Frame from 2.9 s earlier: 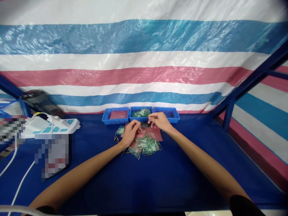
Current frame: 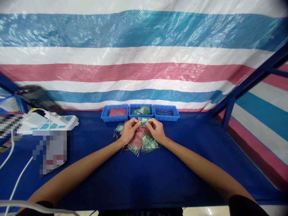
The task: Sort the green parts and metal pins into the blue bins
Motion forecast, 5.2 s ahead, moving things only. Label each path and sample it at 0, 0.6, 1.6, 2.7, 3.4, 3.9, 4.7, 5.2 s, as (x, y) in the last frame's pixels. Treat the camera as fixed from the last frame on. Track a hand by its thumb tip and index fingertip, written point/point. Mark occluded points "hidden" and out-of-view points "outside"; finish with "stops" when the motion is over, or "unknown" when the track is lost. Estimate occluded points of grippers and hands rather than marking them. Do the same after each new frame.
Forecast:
left hand: (142, 122)/(139, 126) (142, 122)/(140, 124) (143, 124)/(142, 125) (143, 124)/(141, 126) (142, 123)/(141, 118) (143, 124)/(142, 124) stops

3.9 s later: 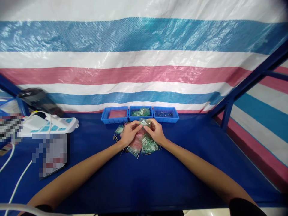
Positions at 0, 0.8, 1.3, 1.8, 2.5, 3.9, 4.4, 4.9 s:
right hand: (145, 126)/(146, 123) (144, 128)/(145, 130) (145, 127)/(145, 128) (145, 125)/(146, 126) (145, 126)/(147, 129) (145, 126)/(145, 126) stops

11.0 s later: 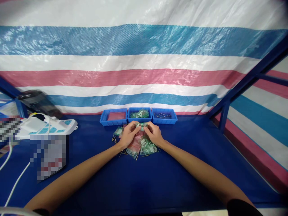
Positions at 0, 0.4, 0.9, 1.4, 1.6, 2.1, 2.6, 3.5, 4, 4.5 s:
small clear bag of green parts: (142, 125) (142, 126) (143, 126) (143, 126) (143, 125) (143, 125) (142, 125) (142, 125) (140, 124) (143, 115)
left hand: (141, 127)/(140, 126) (138, 124)/(139, 126) (141, 126)/(140, 126) (142, 127)/(141, 126) (141, 126)/(141, 126) (141, 126)/(141, 126) (140, 125)/(138, 124) (141, 127)/(139, 126) (142, 127)/(141, 122) (139, 125)/(134, 119)
right hand: (144, 127)/(145, 129) (145, 127)/(146, 129) (145, 126)/(147, 130) (145, 126)/(147, 130) (145, 126)/(147, 130) (145, 126)/(147, 131) (145, 126)/(147, 132) (145, 126)/(144, 129) (145, 124)/(145, 123) (147, 117)/(148, 117)

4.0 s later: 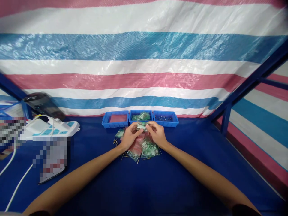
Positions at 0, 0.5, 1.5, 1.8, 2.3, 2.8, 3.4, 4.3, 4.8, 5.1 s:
small clear bag of green parts: (142, 127) (145, 117) stops
pink plastic bag: hidden (153, 137) (153, 137) (152, 135) (151, 134) (151, 134) (147, 125) (147, 123) (146, 122) (146, 120)
left hand: (143, 130)/(142, 125) (140, 127)/(136, 122) (141, 129)/(139, 125) (141, 129)/(139, 125) (141, 129)/(140, 125) (141, 130)/(140, 125) (142, 129)/(141, 121) (140, 126)/(143, 124) (136, 119)/(135, 113) (138, 122)/(138, 124)
right hand: (147, 126)/(146, 125) (149, 120)/(149, 120) (153, 136)/(153, 132) (154, 132)/(155, 132) (157, 137)/(152, 130) (157, 132)/(155, 134) (152, 124)/(153, 123) (153, 125)/(150, 124) (153, 118)/(154, 109) (153, 119)/(154, 113)

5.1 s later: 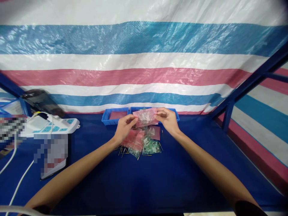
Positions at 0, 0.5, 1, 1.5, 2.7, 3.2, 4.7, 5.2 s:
pink plastic bag: (146, 117) (143, 125) (145, 117) (139, 112) (121, 116) (122, 116) (118, 115) (118, 115)
pink plastic bag: (153, 133) (153, 133) (153, 133) (153, 133) (153, 133) (153, 133) (146, 127) (145, 126)
left hand: (139, 119)/(138, 121) (140, 122)/(144, 122) (139, 122)/(139, 122) (129, 114)/(131, 112) (116, 117)/(121, 117) (126, 117)/(126, 116) (144, 124)/(144, 125) (142, 123)/(142, 123)
right hand: (154, 116)/(154, 110) (146, 129)/(150, 130) (149, 120)/(151, 122) (150, 120)/(148, 113) (150, 122)/(147, 121) (148, 127)/(144, 124) (150, 124)/(147, 126) (148, 126)/(145, 126)

